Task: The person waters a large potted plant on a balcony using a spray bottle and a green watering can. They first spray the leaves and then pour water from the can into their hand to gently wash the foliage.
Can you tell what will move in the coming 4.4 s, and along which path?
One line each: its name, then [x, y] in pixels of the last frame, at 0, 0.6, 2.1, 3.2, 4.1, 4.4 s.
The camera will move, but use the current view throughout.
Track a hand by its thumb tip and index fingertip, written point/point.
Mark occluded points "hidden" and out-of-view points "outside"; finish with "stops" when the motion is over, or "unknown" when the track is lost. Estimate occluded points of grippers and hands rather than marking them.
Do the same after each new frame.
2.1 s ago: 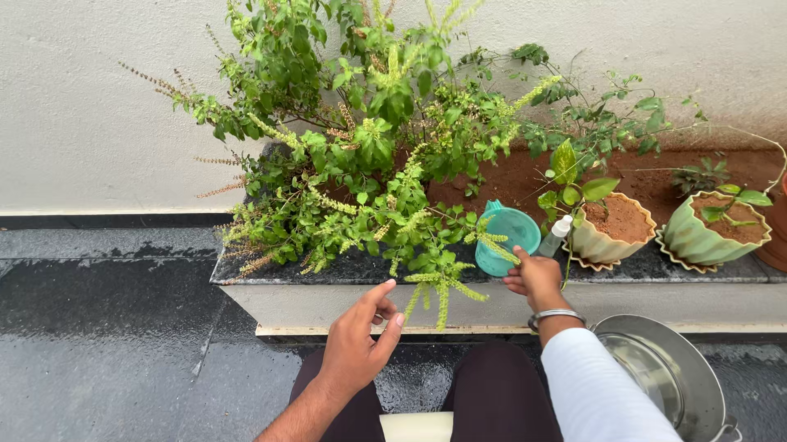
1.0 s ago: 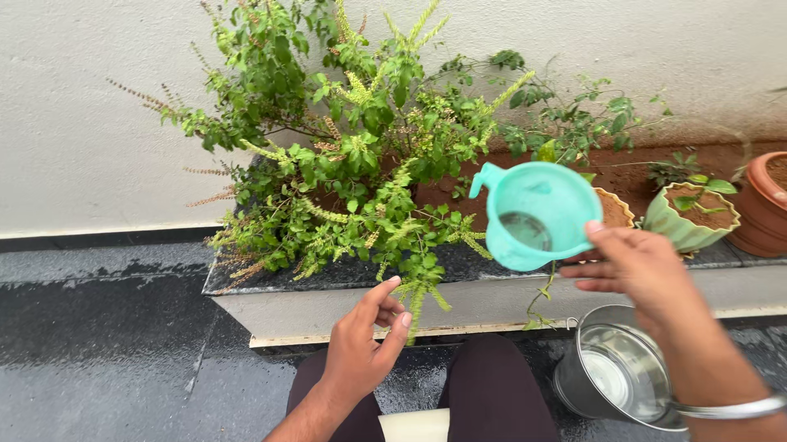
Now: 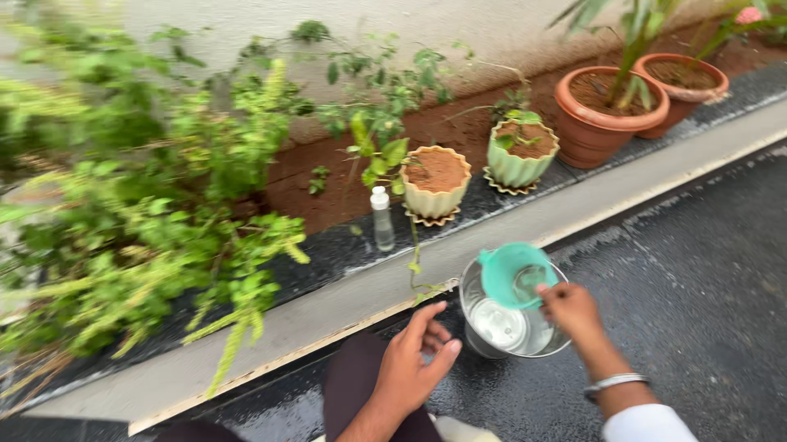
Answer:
translucent green plastic mug: [516, 275] [527, 291] [529, 249] outside outside outside
left hand: [458, 346]/[444, 304] [457, 365]/[446, 331] [467, 349]/[454, 312] outside outside outside
right hand: [537, 287]/[542, 300] [515, 316]/[524, 319] [569, 257]/[561, 270] outside outside outside

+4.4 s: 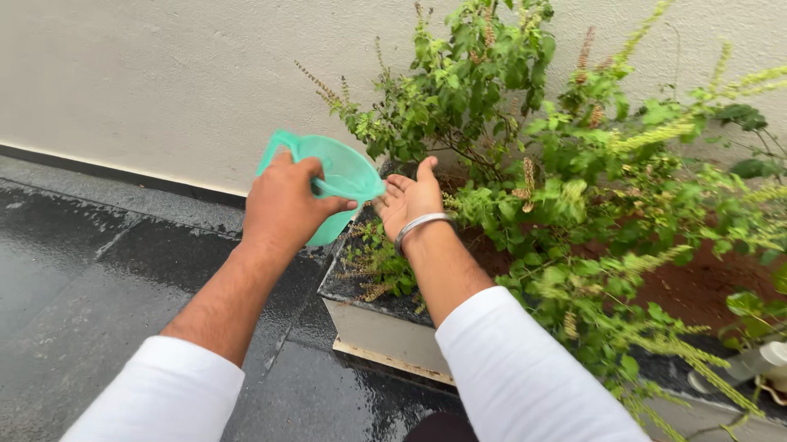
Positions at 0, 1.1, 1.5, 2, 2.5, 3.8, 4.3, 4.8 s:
translucent green plastic mug: [323, 187] [347, 159] [355, 163] [340, 198] [342, 207] [390, 77] [390, 43] [391, 58]
left hand: [353, 210]/[315, 183] [364, 192]/[341, 159] [377, 188]/[345, 158] [360, 213]/[317, 209] [365, 225]/[318, 221] [414, 81]/[361, 73] [407, 68]/[349, 58] [402, 94]/[361, 79]
right hand: [437, 158]/[389, 176] [438, 163]/[392, 182] [448, 163]/[401, 186] [464, 204]/[417, 220] [468, 213]/[426, 214] outside/[586, 1] outside outside/[579, 28]

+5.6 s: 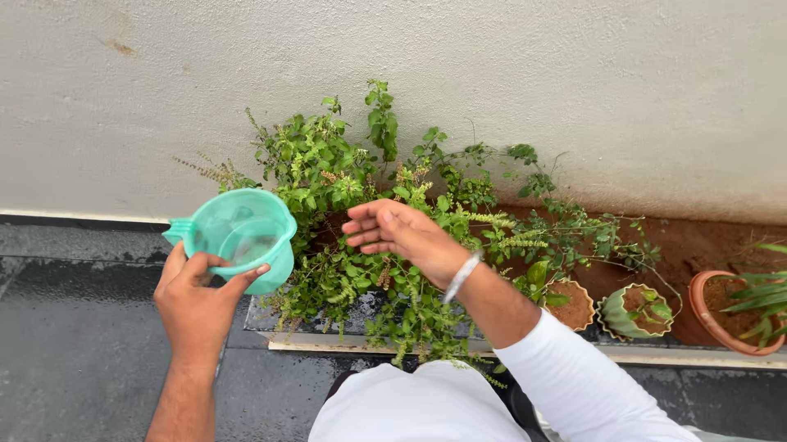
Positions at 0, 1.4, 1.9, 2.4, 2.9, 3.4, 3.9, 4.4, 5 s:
translucent green plastic mug: [242, 239] [214, 270] [238, 279] [198, 285] [158, 252] [145, 229] [147, 213] stops
left hand: [262, 268]/[227, 269] [246, 297]/[201, 303] [272, 305]/[231, 315] [232, 308]/[189, 314] [184, 282]/[141, 280] [164, 260]/[126, 253] [148, 249]/[118, 231] [154, 241]/[125, 226] [158, 245]/[126, 227]
right hand: [379, 208]/[352, 216] [303, 215]/[293, 223] [327, 210]/[316, 221] [291, 213]/[285, 224] [257, 186]/[252, 203] [256, 183]/[247, 199] [259, 183]/[248, 197] [251, 188]/[244, 200] [255, 190]/[246, 203]

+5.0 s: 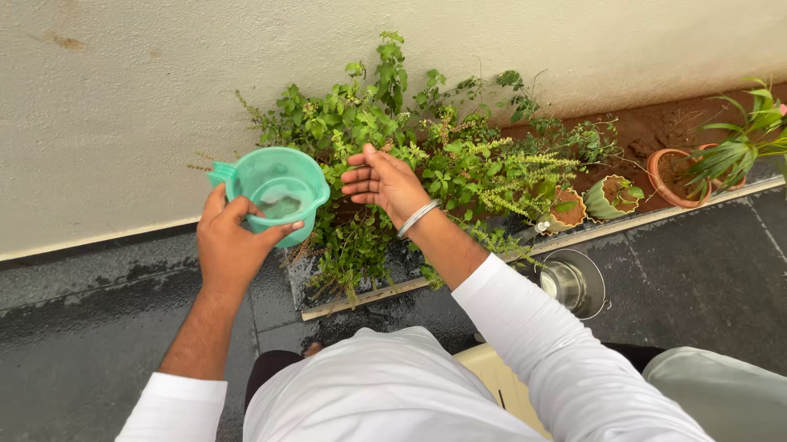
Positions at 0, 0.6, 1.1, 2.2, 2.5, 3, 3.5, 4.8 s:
translucent green plastic mug: [275, 194] [237, 195] [231, 195] [236, 196] [239, 204] [237, 205] [231, 191] [247, 128]
left hand: [298, 226]/[257, 217] [245, 239]/[212, 216] [243, 240]/[208, 222] [222, 242]/[234, 226] [227, 249]/[219, 243] [235, 246]/[225, 240] [234, 229]/[221, 224] [247, 165]/[240, 152]
right hand: [372, 144]/[354, 161] [322, 193]/[308, 199] [301, 206]/[298, 217] [282, 209]/[286, 221] [284, 216]/[289, 228] [324, 208]/[311, 220] [327, 202]/[298, 208] [338, 161]/[308, 154]

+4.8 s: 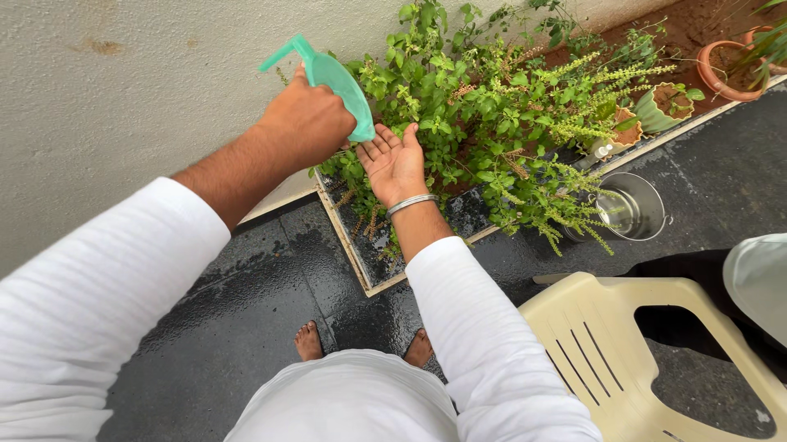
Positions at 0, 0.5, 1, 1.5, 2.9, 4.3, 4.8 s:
translucent green plastic mug: [332, 101] [339, 85] [357, 58] [380, 57] [419, 75] [440, 83] [443, 92]
left hand: [338, 144]/[327, 131] [342, 133]/[333, 122] [356, 114]/[345, 95] [375, 109]/[367, 93] [412, 120]/[407, 117] [430, 131]/[429, 127] [438, 137]/[433, 134]
right hand: [416, 123]/[375, 124] [419, 116]/[376, 115] [428, 96]/[388, 95] [454, 111]/[410, 109] [484, 128]/[434, 112] [496, 143]/[442, 126] [504, 139]/[449, 118]

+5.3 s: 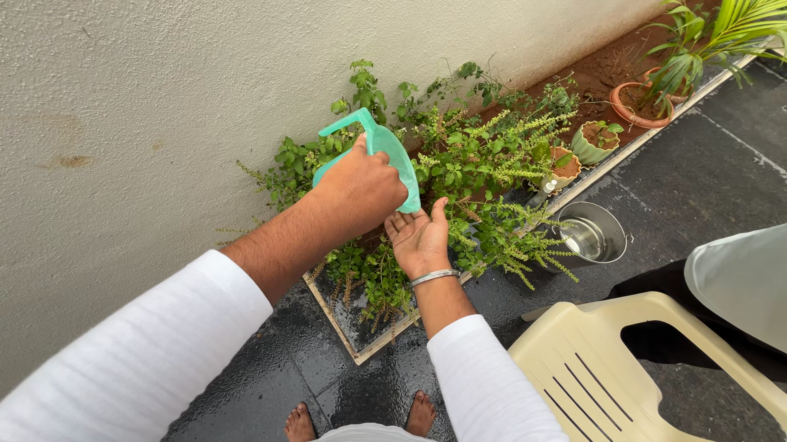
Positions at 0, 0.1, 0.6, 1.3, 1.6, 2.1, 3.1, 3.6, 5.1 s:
translucent green plastic mug: [378, 168] [375, 171] [373, 172] [373, 177] [369, 178] [358, 160] [371, 156] [368, 160] [353, 179]
left hand: [376, 205]/[374, 204] [374, 207]/[372, 206] [367, 215]/[365, 207] [372, 227]/[360, 215] [371, 230]/[358, 215] [362, 213]/[354, 194] [371, 195]/[369, 189] [368, 207]/[363, 197] [357, 231]/[344, 217]
right hand: [448, 198]/[399, 194] [448, 198]/[398, 192] [451, 195]/[402, 188] [457, 202]/[411, 198] [454, 199]/[406, 197] [449, 182]/[395, 183] [446, 186]/[393, 182] [446, 186]/[393, 184] [453, 202]/[403, 199]

